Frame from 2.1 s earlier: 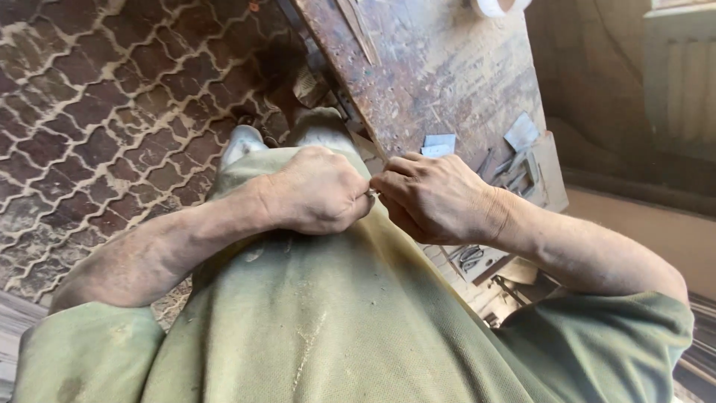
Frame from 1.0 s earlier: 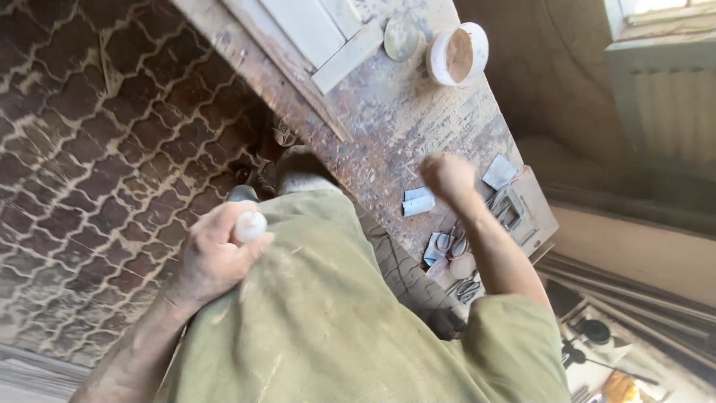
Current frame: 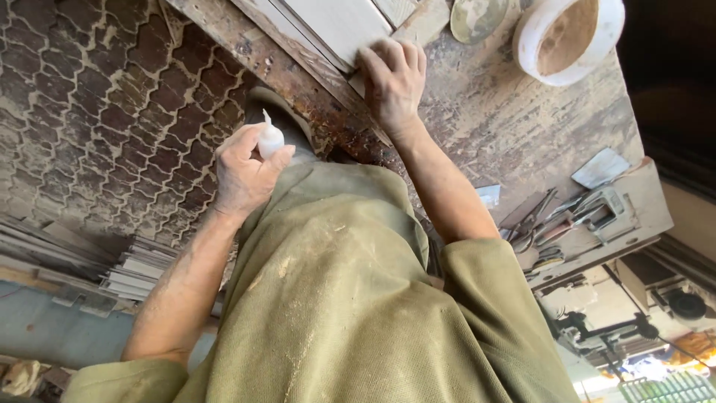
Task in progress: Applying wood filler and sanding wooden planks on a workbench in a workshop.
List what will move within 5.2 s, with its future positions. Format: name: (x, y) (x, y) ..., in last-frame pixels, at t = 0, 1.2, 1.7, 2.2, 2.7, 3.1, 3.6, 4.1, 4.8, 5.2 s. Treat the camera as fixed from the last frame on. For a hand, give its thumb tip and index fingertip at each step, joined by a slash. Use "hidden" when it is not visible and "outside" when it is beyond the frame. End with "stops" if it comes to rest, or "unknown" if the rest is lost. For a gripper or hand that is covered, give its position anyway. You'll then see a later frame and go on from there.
small white glue bottle: (270, 138) (269, 145) (270, 138) (267, 139) (281, 142) (276, 144) (279, 137) (280, 143) (465, 179) (487, 171)
left hand: (290, 150)/(274, 134) (297, 136)/(282, 145) (295, 130)/(281, 140) (289, 134)/(277, 142) (302, 133)/(289, 141) (295, 135)/(283, 143) (300, 130)/(288, 135) (306, 135)/(297, 136) (300, 131)/(294, 117) outside
right hand: (361, 62)/(360, 50) (343, 169)/(370, 124) (343, 166)/(368, 124) (344, 165)/(369, 123) (344, 166)/(370, 123) (345, 166)/(371, 124) (345, 166)/(371, 124) (347, 168)/(373, 127) (448, 149)/(476, 145) (450, 178)/(482, 189)

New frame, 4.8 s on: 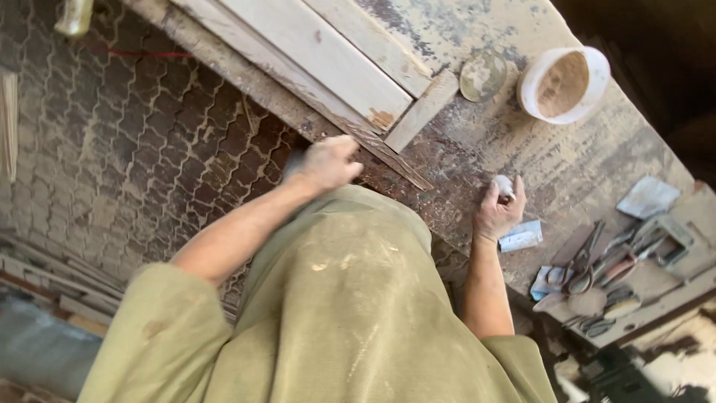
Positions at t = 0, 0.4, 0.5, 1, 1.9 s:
small white glue bottle: (503, 186) (523, 176) stops
electric disc sander: (76, 16) (76, 16) outside outside outside
left hand: (353, 167)/(349, 156) (190, 38)/(166, 23) outside outside (182, 55)/(213, 37)
right hand: (486, 180)/(513, 174) (491, 209)/(525, 220) (458, 197)/(477, 192) (258, 118)/(272, 85) (565, 56)/(574, 60)

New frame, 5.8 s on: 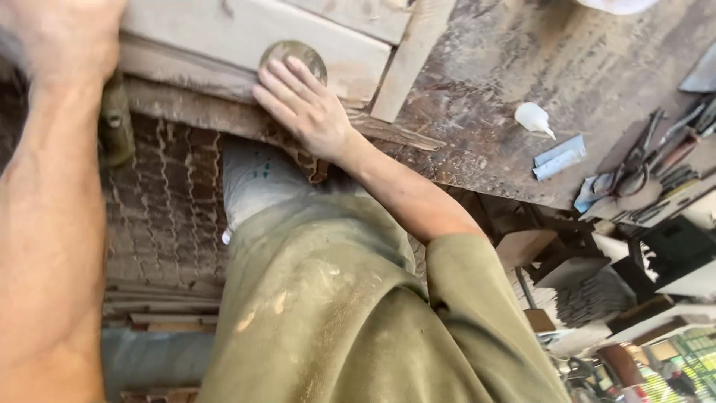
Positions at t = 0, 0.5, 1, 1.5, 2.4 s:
electric disc sander: (113, 112) (162, 109) hidden hidden (89, 124)
round worn sanding disc: (294, 66) (269, 44) (379, 73) (484, 100) (484, 100)
left hand: outside (156, 4)/(131, 2) unknown
right hand: (292, 102)/(268, 90) (261, 84)/(236, 59) (448, 120)/(458, 97) (380, 161)/(381, 145) (225, 209)/(222, 172)

